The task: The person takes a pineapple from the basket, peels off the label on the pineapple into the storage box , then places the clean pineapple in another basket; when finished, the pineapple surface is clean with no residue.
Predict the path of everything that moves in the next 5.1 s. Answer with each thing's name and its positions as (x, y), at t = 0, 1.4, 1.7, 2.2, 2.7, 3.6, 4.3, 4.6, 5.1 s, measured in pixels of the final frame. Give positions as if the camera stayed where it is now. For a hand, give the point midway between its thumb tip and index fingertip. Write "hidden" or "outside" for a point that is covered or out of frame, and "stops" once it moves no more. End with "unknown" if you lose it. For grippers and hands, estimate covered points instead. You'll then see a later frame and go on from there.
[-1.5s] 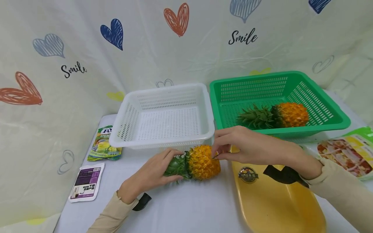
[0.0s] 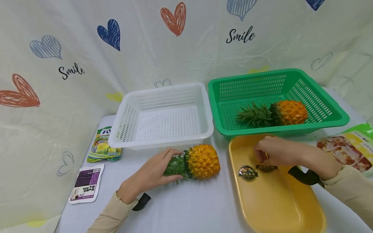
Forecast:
yellow-orange pineapple: (196, 163) (196, 162) (196, 163) (196, 164) (195, 168) (195, 170) (200, 166) (220, 149) (261, 99)
left hand: (188, 166) (188, 166) (188, 166) (188, 167) (187, 170) (187, 171) (171, 153) (166, 138) (219, 151)
right hand: (268, 164) (267, 163) (250, 166) (210, 162) (204, 166) (204, 171) (213, 170) (235, 153) (279, 104)

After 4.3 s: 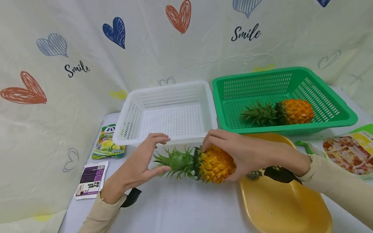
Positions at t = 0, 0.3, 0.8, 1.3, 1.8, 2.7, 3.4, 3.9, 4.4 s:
yellow-orange pineapple: (204, 164) (225, 147) (267, 97) (276, 81) (279, 83) (271, 85) (272, 89) (272, 93) hidden
left hand: (175, 151) (171, 136) (223, 150) (240, 133) (239, 123) (237, 118) stops
right hand: (217, 169) (240, 152) (285, 103) (293, 83) (296, 84) (286, 87) (286, 90) (286, 93) unknown

